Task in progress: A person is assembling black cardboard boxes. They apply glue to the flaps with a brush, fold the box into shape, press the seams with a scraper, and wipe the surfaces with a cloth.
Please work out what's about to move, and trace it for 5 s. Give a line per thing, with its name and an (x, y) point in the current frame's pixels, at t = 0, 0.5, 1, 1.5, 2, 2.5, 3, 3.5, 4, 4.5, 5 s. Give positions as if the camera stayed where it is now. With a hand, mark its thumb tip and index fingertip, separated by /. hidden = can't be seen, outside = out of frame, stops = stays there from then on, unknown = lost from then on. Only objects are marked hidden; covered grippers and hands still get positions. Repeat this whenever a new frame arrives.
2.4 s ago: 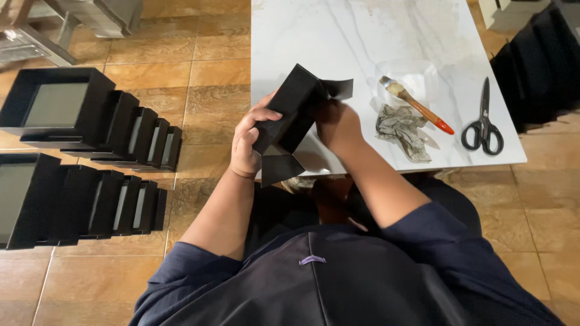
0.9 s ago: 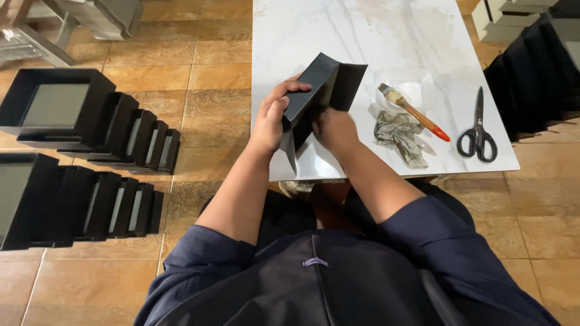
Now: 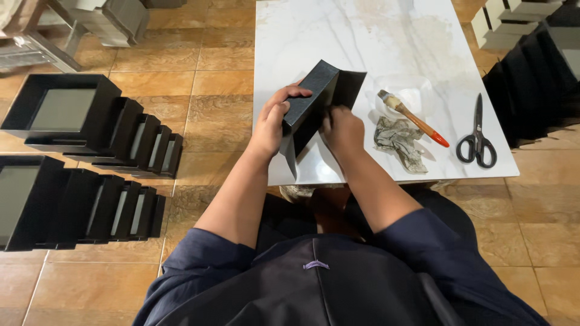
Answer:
right hand: (326, 116)/(332, 120) (331, 135)/(339, 131) (309, 168)/(313, 159) (316, 146)/(316, 147) (313, 136)/(317, 135) (307, 147)/(311, 146) (318, 137)/(321, 137) (298, 154)/(304, 154) (319, 133)/(323, 135) (315, 143)/(318, 141) (301, 154)/(304, 151)

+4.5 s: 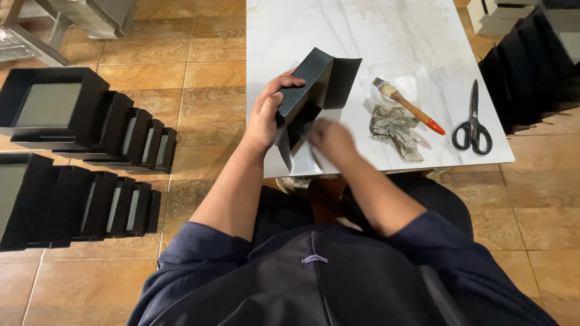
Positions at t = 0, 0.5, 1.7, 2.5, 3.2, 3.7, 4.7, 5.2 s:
right hand: (309, 133)/(313, 131) (295, 145)/(299, 142) (308, 136)/(312, 136) (316, 128)/(322, 127) (305, 143)/(309, 144) (314, 120)/(319, 122) (295, 131)/(296, 137) (292, 133)/(300, 142)

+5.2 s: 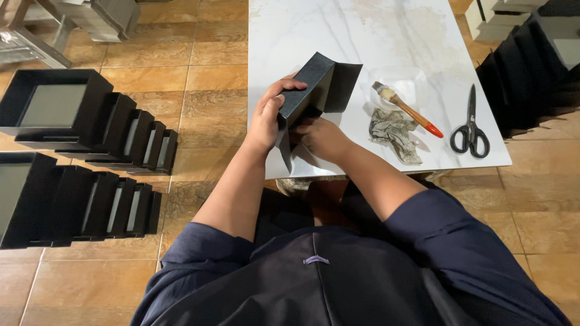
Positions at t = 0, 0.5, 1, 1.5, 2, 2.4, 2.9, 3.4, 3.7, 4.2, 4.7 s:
black cardboard box with flaps: (311, 101) (312, 101) (311, 101) (311, 101) (310, 104) (280, 103) (289, 124) (300, 118) (305, 119) (315, 115) (309, 116)
small gray scraper: hidden hidden hidden hidden hidden (333, 129) (350, 122) stops
glue brush with orange-tipped handle: (408, 110) (408, 110) (408, 110) (408, 110) (408, 110) (408, 110) (408, 110) (408, 110) (408, 110) (409, 109) (446, 77)
left hand: (280, 98)/(300, 89) (281, 98)/(302, 88) (280, 98)/(301, 88) (281, 98)/(302, 87) (280, 99)/(301, 89) (246, 116)/(260, 93) (235, 164)/(246, 136) (285, 152)/(266, 138) (287, 147)/(270, 138) (309, 138)/(314, 130) (285, 122)/(293, 108)
right hand: (294, 136)/(301, 144) (294, 140)/(304, 145) (310, 133)/(308, 131) (298, 162)/(301, 158) (304, 141)/(307, 137) (336, 135)/(336, 135) (338, 136)/(333, 130) (331, 100)/(334, 97) (345, 109)/(346, 98) (426, 126)/(427, 120) (459, 70)/(465, 67)

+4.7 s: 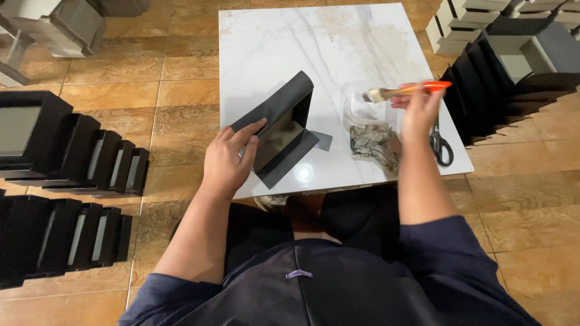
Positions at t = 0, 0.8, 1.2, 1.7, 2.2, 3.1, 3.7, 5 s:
glue brush with orange-tipped handle: (407, 91) (384, 88) (387, 94) (378, 95) (387, 106) (386, 106) (403, 102) (388, 111)
left hand: (254, 138)/(262, 124) (252, 139)/(263, 125) (253, 139)/(262, 128) (254, 141)/(264, 128) (332, 192)/(353, 186) (359, 132)/(335, 84) (360, 131)/(337, 85) (353, 131)/(341, 88)
right hand: (420, 84)/(424, 81) (395, 68)/(397, 73) (400, 73)/(402, 77) (382, 82)/(384, 84) (397, 95)/(395, 94) (394, 94)/(394, 95) (415, 97)/(414, 96) (402, 98)/(398, 100)

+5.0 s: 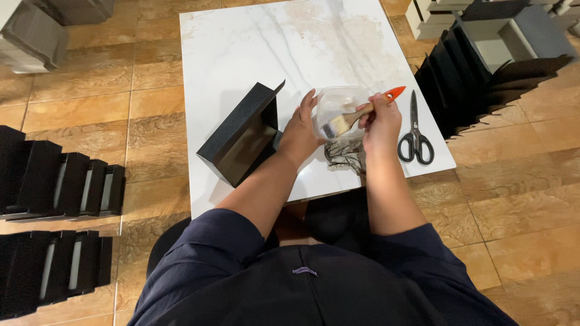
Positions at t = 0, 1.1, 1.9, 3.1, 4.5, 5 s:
glue brush with orange-tipped handle: (363, 111) (376, 104) (367, 111) (293, 149) (258, 159) (265, 156)
left hand: (329, 135)/(312, 91) (334, 136)/(315, 91) (332, 138)/(313, 92) (226, 164)/(227, 141) (222, 168)/(217, 143) (222, 169)/(218, 144)
right hand: (378, 96)/(374, 99) (386, 91)/(384, 95) (378, 97)/(377, 100) (297, 140)/(295, 142) (257, 151)/(256, 153) (260, 157)/(259, 158)

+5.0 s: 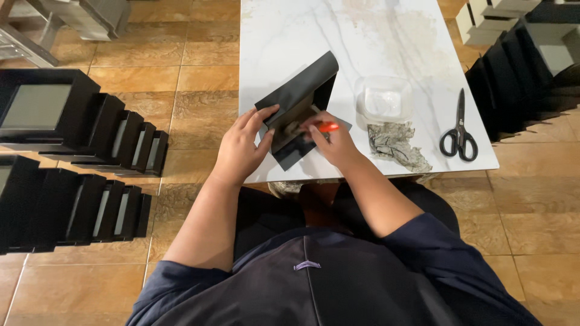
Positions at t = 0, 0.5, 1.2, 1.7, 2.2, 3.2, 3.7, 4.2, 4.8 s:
glue brush with orange-tipped handle: (312, 129) (320, 120) (303, 150) (311, 127) (297, 130) (318, 122) (310, 122) (298, 128) (324, 120)
right hand: (307, 128)/(305, 130) (322, 116)/(321, 118) (293, 154)/(293, 148) (303, 132)/(308, 121) (293, 138)/(297, 129) (319, 124)/(321, 118) (308, 125)/(306, 123) (291, 127)/(291, 127) (322, 121)/(324, 120)

